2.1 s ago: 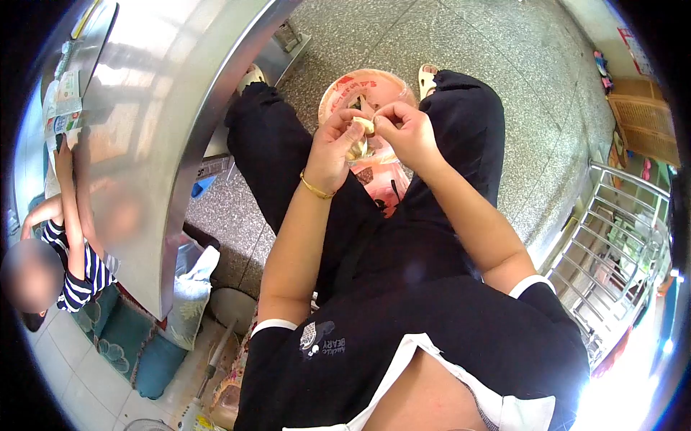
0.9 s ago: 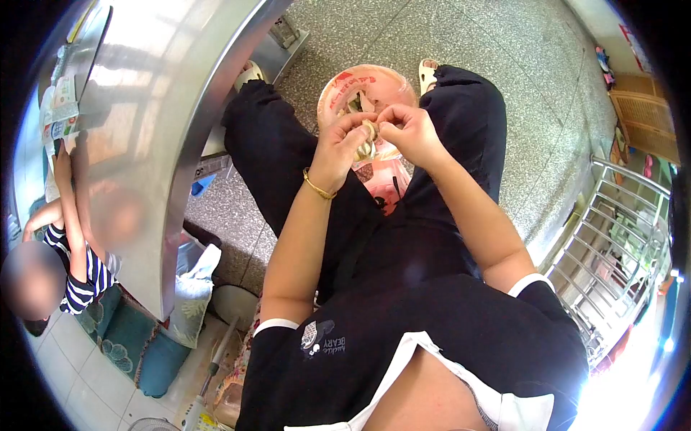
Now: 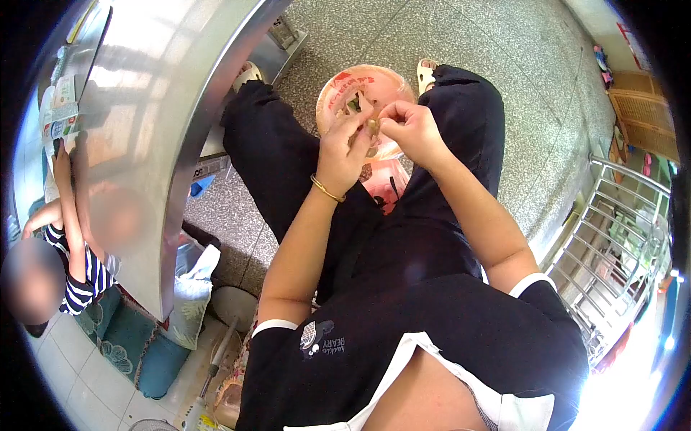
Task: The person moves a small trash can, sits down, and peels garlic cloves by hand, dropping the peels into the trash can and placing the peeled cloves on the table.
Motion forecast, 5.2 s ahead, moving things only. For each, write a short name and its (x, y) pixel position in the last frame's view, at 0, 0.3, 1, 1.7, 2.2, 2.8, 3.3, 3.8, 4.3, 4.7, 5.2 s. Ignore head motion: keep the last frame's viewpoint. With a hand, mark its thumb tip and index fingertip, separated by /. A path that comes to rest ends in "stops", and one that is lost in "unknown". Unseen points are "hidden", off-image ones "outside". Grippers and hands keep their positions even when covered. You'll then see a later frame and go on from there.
plump garlic clove: (373, 126) (367, 122) (354, 116) (363, 124) (366, 125) (358, 116) (363, 116) (366, 123) (369, 120) (351, 113) (354, 116)
left hand: (369, 128)/(369, 113) (357, 121)/(364, 112) (351, 116)/(362, 112) (367, 128)/(359, 114) (370, 129)/(364, 116) (348, 117)/(357, 105) (361, 122)/(363, 113) (364, 125)/(365, 114) (366, 124)/(369, 110) (344, 115)/(354, 105) (339, 116)/(354, 109)
right hand: (381, 123)/(380, 125) (380, 122)/(377, 124) (402, 98)/(403, 102) (378, 126)/(377, 122) (379, 122)/(381, 120) (390, 110)/(390, 110) (388, 106)/(387, 103) (379, 124)/(378, 120) (380, 119)/(377, 121) (399, 117)/(397, 119) (392, 109)/(389, 106)

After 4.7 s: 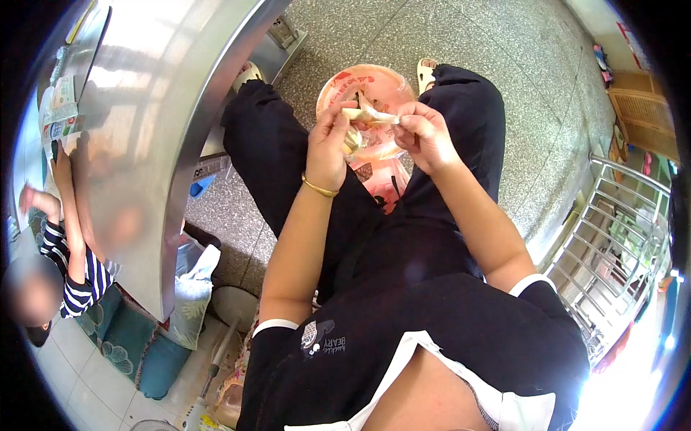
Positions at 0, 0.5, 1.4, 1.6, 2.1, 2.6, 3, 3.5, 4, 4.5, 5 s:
partial garlic bulb: (352, 140) (354, 145) (358, 147) (357, 149) (359, 150) (358, 151) (356, 152) (360, 154) (366, 148) (354, 128) (356, 130)
plump garlic clove: (352, 113) (355, 116) (362, 127) (362, 128) (364, 132) (363, 133) (364, 130) (371, 128) (382, 130) hidden hidden
left hand: (345, 115)/(355, 105) (340, 116)/(355, 109) (350, 118)/(357, 128) (351, 116)/(360, 123) (353, 118)/(362, 125) (353, 120)/(358, 131) (350, 119)/(364, 126) (355, 124)/(368, 127) (363, 123)/(371, 117) (343, 119)/(345, 103) (369, 134)/(363, 114)
right hand: (400, 116)/(398, 119) (393, 109)/(390, 106) (373, 133)/(373, 128) (375, 132)/(375, 128) (375, 139)/(376, 133) (372, 140)/(378, 137) (374, 134)/(378, 131) (392, 111)/(392, 113) (385, 103)/(369, 116) (374, 131)/(371, 127) (380, 141)/(379, 132)

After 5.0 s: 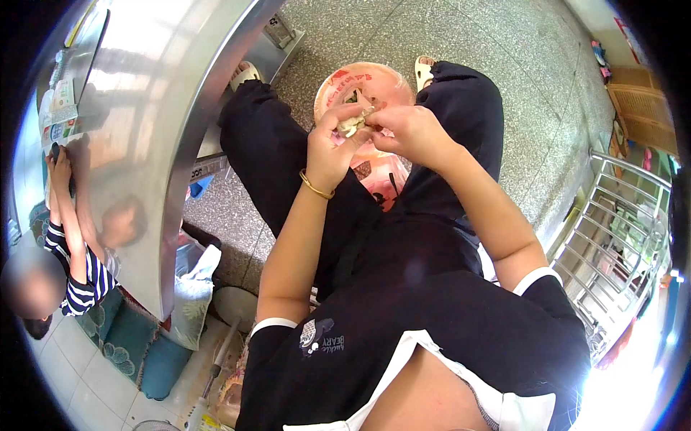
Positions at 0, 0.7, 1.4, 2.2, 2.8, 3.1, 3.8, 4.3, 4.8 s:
partial garlic bulb: (352, 126) (342, 133) (339, 133) (345, 136) (349, 138) (368, 150) (364, 148) (364, 143) hidden
slim garlic clove: hidden (377, 106) (363, 110) (371, 118) (376, 124) (383, 124) (365, 126) (365, 122) (372, 127)
left hand: (365, 130)/(359, 110) (357, 126)/(356, 107) (358, 120)/(354, 110) (374, 133)/(373, 126) (375, 131)/(373, 122) (369, 128)/(374, 119) (350, 119)/(364, 119) (360, 121)/(365, 119) (368, 129)/(368, 122)
right hand: (376, 136)/(375, 127) (385, 101)/(369, 104) (377, 110)/(373, 105) (382, 125)/(382, 132) (388, 125)/(385, 126) (392, 128)/(387, 128) (386, 141)/(383, 142) (388, 114)/(390, 119) (380, 127)/(380, 127)

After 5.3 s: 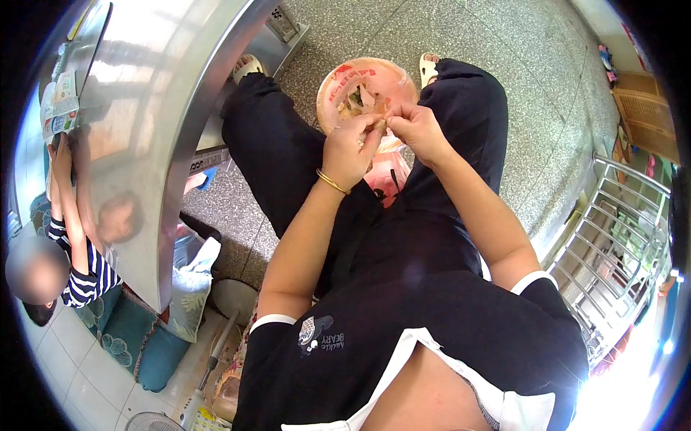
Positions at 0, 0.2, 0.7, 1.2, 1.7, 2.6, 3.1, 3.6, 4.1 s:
slim garlic clove: (381, 125) (370, 118) (370, 118) (376, 119) (374, 122) (368, 119) (358, 112) (374, 120) (367, 114)
left hand: (378, 128)/(377, 118) (367, 123)/(365, 113) (367, 123)/(363, 112) (366, 118)/(377, 110) (374, 127)/(374, 114) (373, 126)/(369, 114) (361, 119)/(363, 109) (373, 129)/(374, 110) (367, 124)/(368, 109)
right hand: (388, 122)/(387, 122) (398, 108)/(400, 112) (388, 119)/(385, 118) (385, 125)/(382, 124) (387, 115)/(386, 117) (383, 120)/(383, 118) (390, 110)/(392, 114) (384, 121)/(384, 119) (386, 120)/(386, 121)

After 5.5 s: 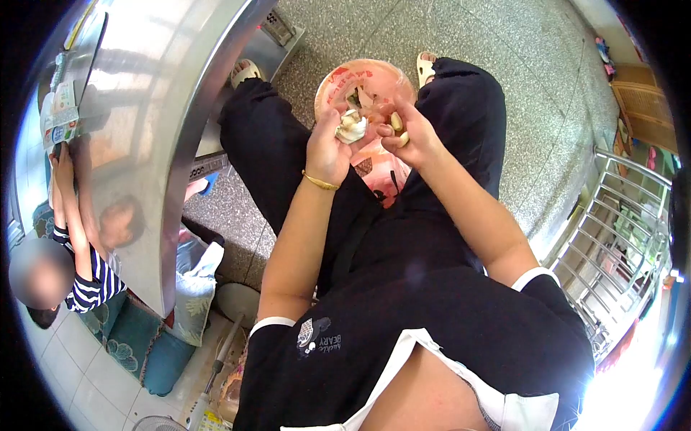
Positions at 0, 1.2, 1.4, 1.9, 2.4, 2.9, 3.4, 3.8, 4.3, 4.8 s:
partial garlic bulb: (351, 126) (350, 115) (346, 120) (358, 126) (360, 124) (359, 126) (364, 130) (360, 130) (354, 134) (331, 140)
plump garlic clove: (402, 140) (183, 25) stops
slim garlic clove: (396, 122) (174, 19) stops
left hand: (333, 112)/(349, 105) (330, 112)/(347, 103) (340, 117)/(349, 99) (360, 133)/(362, 109) (337, 113)/(350, 107) (351, 116)/(349, 117) (356, 118)/(358, 113) (347, 112)/(352, 110) (363, 123)/(362, 123) (320, 115)/(332, 118)
right hand: (400, 96)/(385, 108) (297, 45)/(299, 25) (361, 110)/(357, 103) (371, 128)/(369, 122) (386, 112)/(379, 109) (384, 111)/(376, 105) (380, 123)/(383, 112) (366, 120)/(371, 114) (374, 144)/(374, 140) (384, 105)/(379, 106)

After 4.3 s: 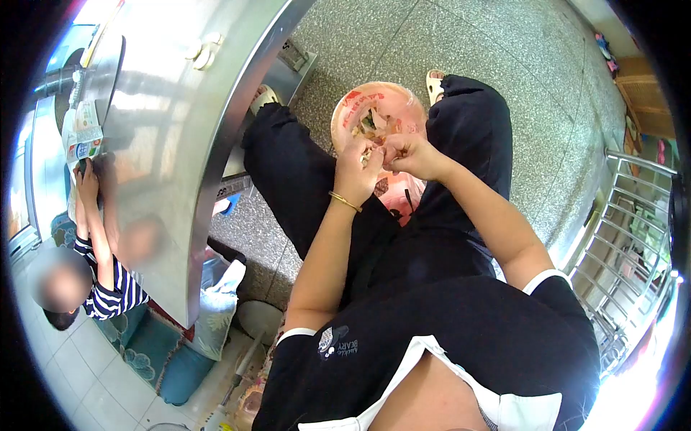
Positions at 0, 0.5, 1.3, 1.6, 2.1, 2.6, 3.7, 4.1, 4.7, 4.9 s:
partial garlic bulb: (367, 157) (346, 163) (370, 153) (373, 155) (375, 158) hidden (361, 164) (360, 160) (360, 154) hidden
left hand: (375, 146)/(375, 146) (335, 140)/(346, 143) (387, 150)/(376, 143) (386, 153)/(380, 145) (395, 161)/(375, 138) (393, 173)/(385, 143) (383, 155)/(377, 139) (385, 151)/(382, 138) (377, 146)/(375, 135) (378, 149)/(374, 136)
right hand: (386, 165)/(386, 162) (394, 127)/(390, 128) (388, 137)/(380, 134) (392, 137)/(389, 138) (391, 141)/(386, 144) (393, 170)/(390, 165) (391, 150)/(390, 154) (391, 145)/(389, 148) (393, 131)/(394, 136) (390, 142)/(390, 141)

